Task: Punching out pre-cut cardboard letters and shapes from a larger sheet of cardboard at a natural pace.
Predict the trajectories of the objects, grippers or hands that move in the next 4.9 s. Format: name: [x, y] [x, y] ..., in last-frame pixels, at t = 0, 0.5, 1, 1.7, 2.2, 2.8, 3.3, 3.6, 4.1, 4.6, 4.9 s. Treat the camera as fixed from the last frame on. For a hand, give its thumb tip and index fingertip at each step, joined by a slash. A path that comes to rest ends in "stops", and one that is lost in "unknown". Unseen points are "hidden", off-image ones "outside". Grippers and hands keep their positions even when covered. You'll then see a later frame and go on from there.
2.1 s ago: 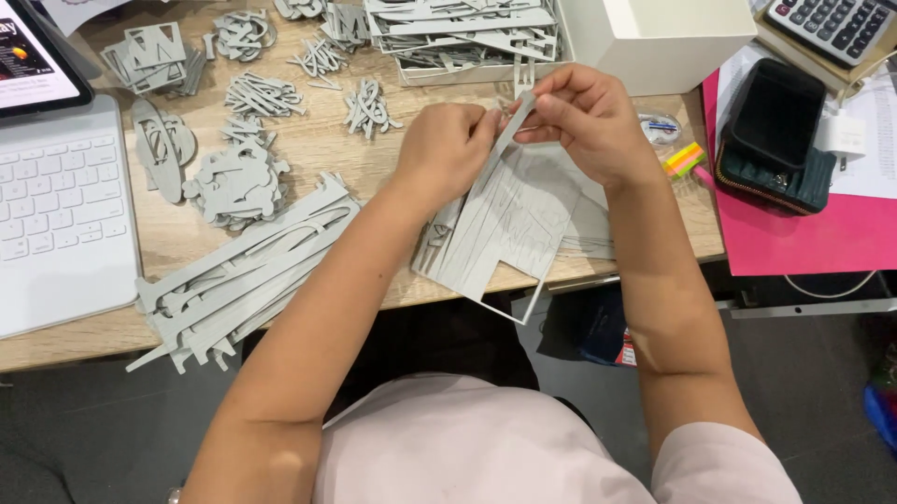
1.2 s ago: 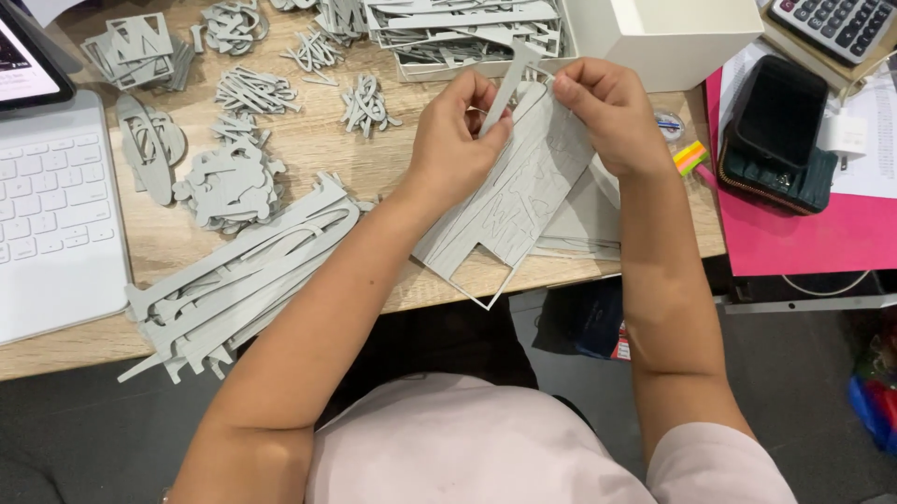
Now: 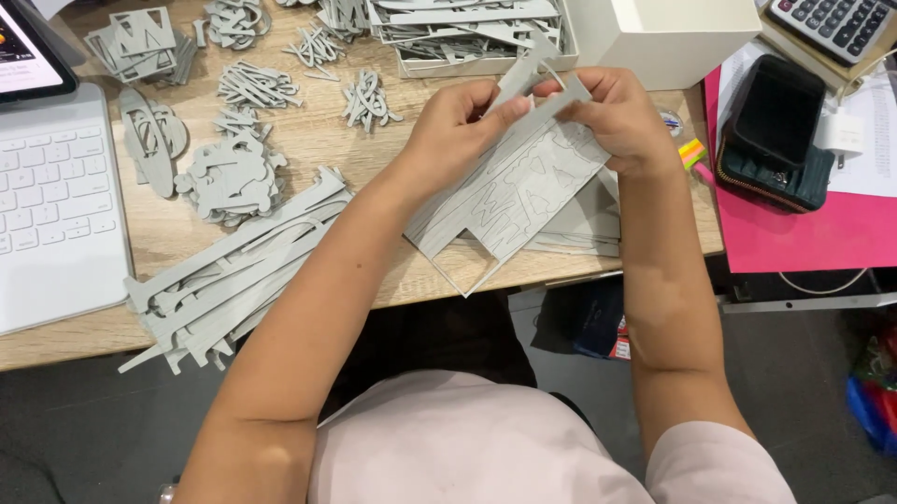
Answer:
grey pre-cut cardboard sheet: [507, 193] [511, 184] [507, 196] [508, 197] [509, 198] [497, 202] [511, 187] [484, 183] [500, 185] [499, 187] [501, 167]
large tall cardboard letter W: hidden hidden hidden hidden hidden [493, 163] [474, 143] [473, 141] [477, 154] [478, 153] [442, 148]
left hand: [524, 95]/[530, 105] [521, 152]/[514, 116] [530, 180]/[533, 129] [530, 162]/[548, 119] [537, 145]/[529, 125] [544, 132]/[535, 130] [508, 87]/[511, 92] [507, 71]/[505, 76] [503, 74]/[500, 86] [508, 76]/[502, 93] [451, 39]/[445, 36]
right hand: [547, 102]/[535, 90] [552, 110]/[542, 80] [547, 114]/[553, 110] [559, 100]/[562, 102] [564, 108]/[544, 101] [542, 118]/[536, 99] [535, 104]/[541, 87] [557, 165]/[586, 118] [532, 174]/[533, 166] stops

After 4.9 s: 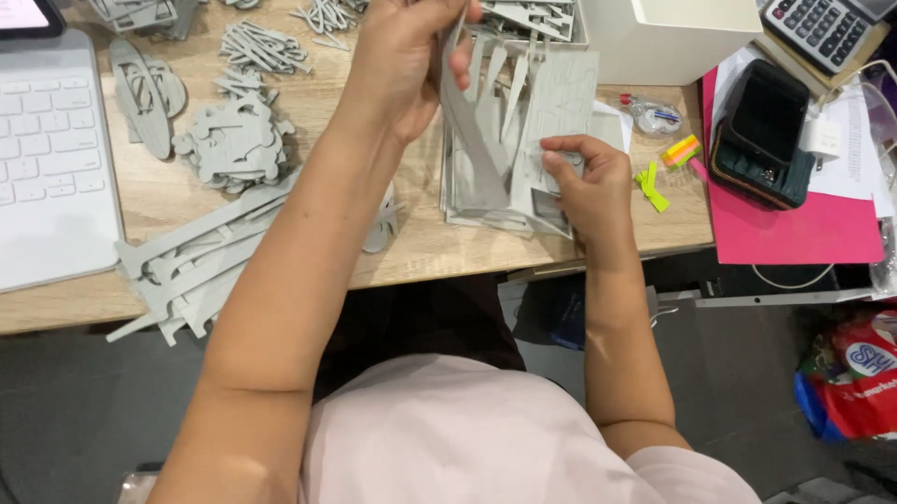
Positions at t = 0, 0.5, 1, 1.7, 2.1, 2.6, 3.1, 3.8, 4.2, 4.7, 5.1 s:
grey pre-cut cardboard sheet: [533, 140] [540, 141] [540, 141] [540, 141] [540, 141] [540, 141] [540, 141] [540, 141] [540, 141] [550, 152] [513, 160]
large tall cardboard letter W: [471, 119] [501, 120] [547, 119] [552, 119] [537, 122] [554, 130] [561, 125] [557, 168] [544, 217] [521, 157] [454, 136]
left hand: [493, 4]/[486, 0] [524, 18]/[533, 31] [500, 232]/[510, 184] [516, 206]/[512, 198] [508, 201]/[492, 220] [485, 220]/[525, 211] [511, 198]/[522, 192] [504, 197]/[536, 143] [538, 155]/[524, 140] [482, 153]/[512, 143] [414, 201]/[426, 140]
right hand: [549, 153]/[546, 147] [532, 191]/[529, 187] [522, 200]/[529, 214] [533, 213]/[543, 225] [524, 192]/[533, 221] [521, 204]/[534, 228] [528, 205]/[540, 228] [563, 250]/[567, 263] [561, 295]/[565, 303] [532, 252]/[537, 249] [515, 245]/[511, 221]

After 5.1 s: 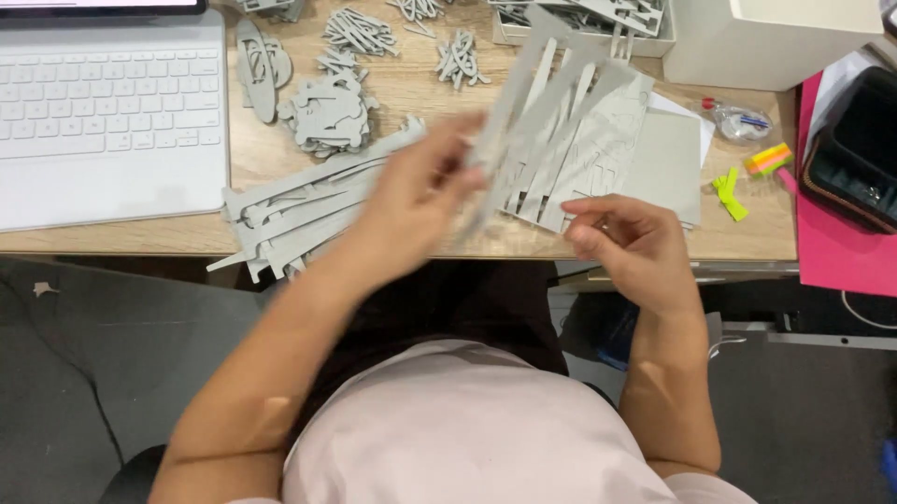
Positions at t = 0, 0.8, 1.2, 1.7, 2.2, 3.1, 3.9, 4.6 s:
grey pre-cut cardboard sheet: [577, 143] [590, 158] [606, 168] [596, 170] [583, 160] [511, 187] [491, 151] [484, 140]
large tall cardboard letter W: [521, 119] [336, 199] stops
small cardboard letter W: hidden hidden hidden hidden [589, 219] [555, 36] outside [442, 56]
left hand: [477, 176]/[495, 119] [512, 182]/[494, 168] [539, 152]/[586, 185] [559, 248]/[558, 220] [569, 238]/[568, 235] [517, 237]/[521, 217] [505, 232]/[514, 220] [505, 232]/[509, 230]
right hand: [570, 234]/[569, 210] [583, 256]/[585, 252] [579, 263]/[591, 263] [580, 233]/[581, 221] [578, 224]/[584, 205] [577, 22]/[560, 20] outside [425, 65]/[432, 47]

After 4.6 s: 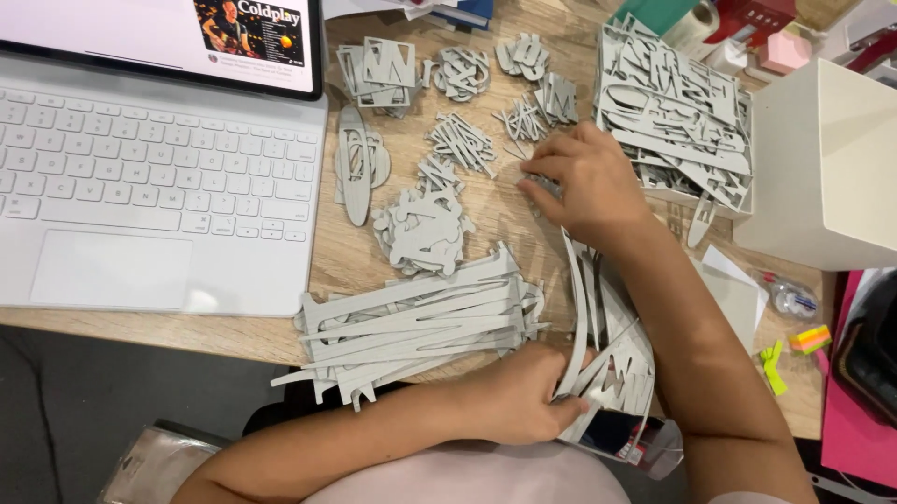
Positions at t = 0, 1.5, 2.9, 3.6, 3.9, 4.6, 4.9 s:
grey pre-cut cardboard sheet: [614, 350] [613, 349] [618, 346] [613, 355] [617, 349] [616, 295] [623, 327]
tiny thin cardboard letter: [516, 153] hidden [504, 167] [495, 173] [515, 149] hidden hidden
left hand: [587, 402]/[587, 396] [581, 399]/[582, 390] [580, 399]/[578, 397] [579, 401]/[586, 390] [585, 399]/[574, 398] [582, 374]/[596, 323] [585, 365]/[602, 333]
right hand: [516, 187]/[522, 164] [456, 135]/[443, 138] [520, 180]/[524, 186] [506, 182]/[510, 186] [519, 157]/[519, 159] [667, 321]/[698, 267] [637, 367]/[674, 312]

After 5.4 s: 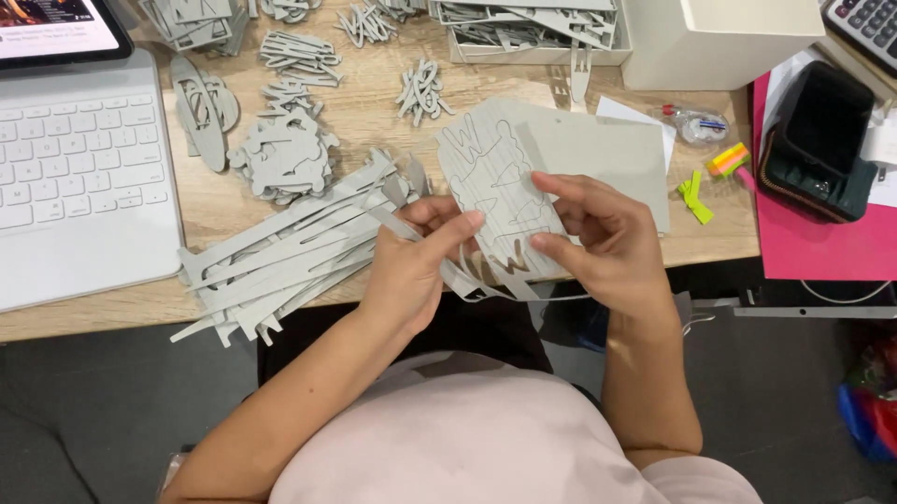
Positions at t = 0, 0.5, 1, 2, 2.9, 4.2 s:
grey pre-cut cardboard sheet: [498, 203] [502, 216] [509, 271] [505, 254] [504, 290] [495, 286]
left hand: [486, 217]/[475, 208] [485, 229]/[474, 220] [508, 213]/[496, 230] [479, 209]/[477, 201] [490, 231]/[487, 211] [494, 237]/[496, 203]
right hand: [528, 242]/[536, 180] [501, 225]/[495, 213] [515, 225]/[514, 205] outside/[624, 3] [490, 216]/[483, 181] [493, 211]/[486, 177]

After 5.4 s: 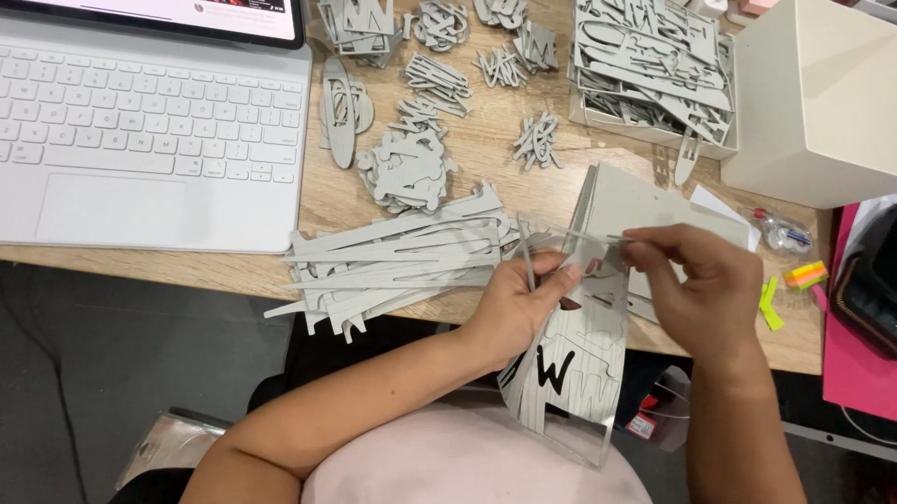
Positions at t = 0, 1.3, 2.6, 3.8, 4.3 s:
grey pre-cut cardboard sheet: [575, 343] [566, 322] [581, 328] [604, 312] [594, 314]
small triangular cardboard scraps: [617, 241] [587, 131] hidden hidden hidden
left hand: [579, 268]/[595, 274] [584, 282]/[582, 234] [595, 289]/[583, 290] [584, 276]/[571, 284] [589, 278]/[578, 286]
right hand: [633, 242]/[628, 237] [593, 160]/[600, 131] [605, 264]/[610, 262] unknown

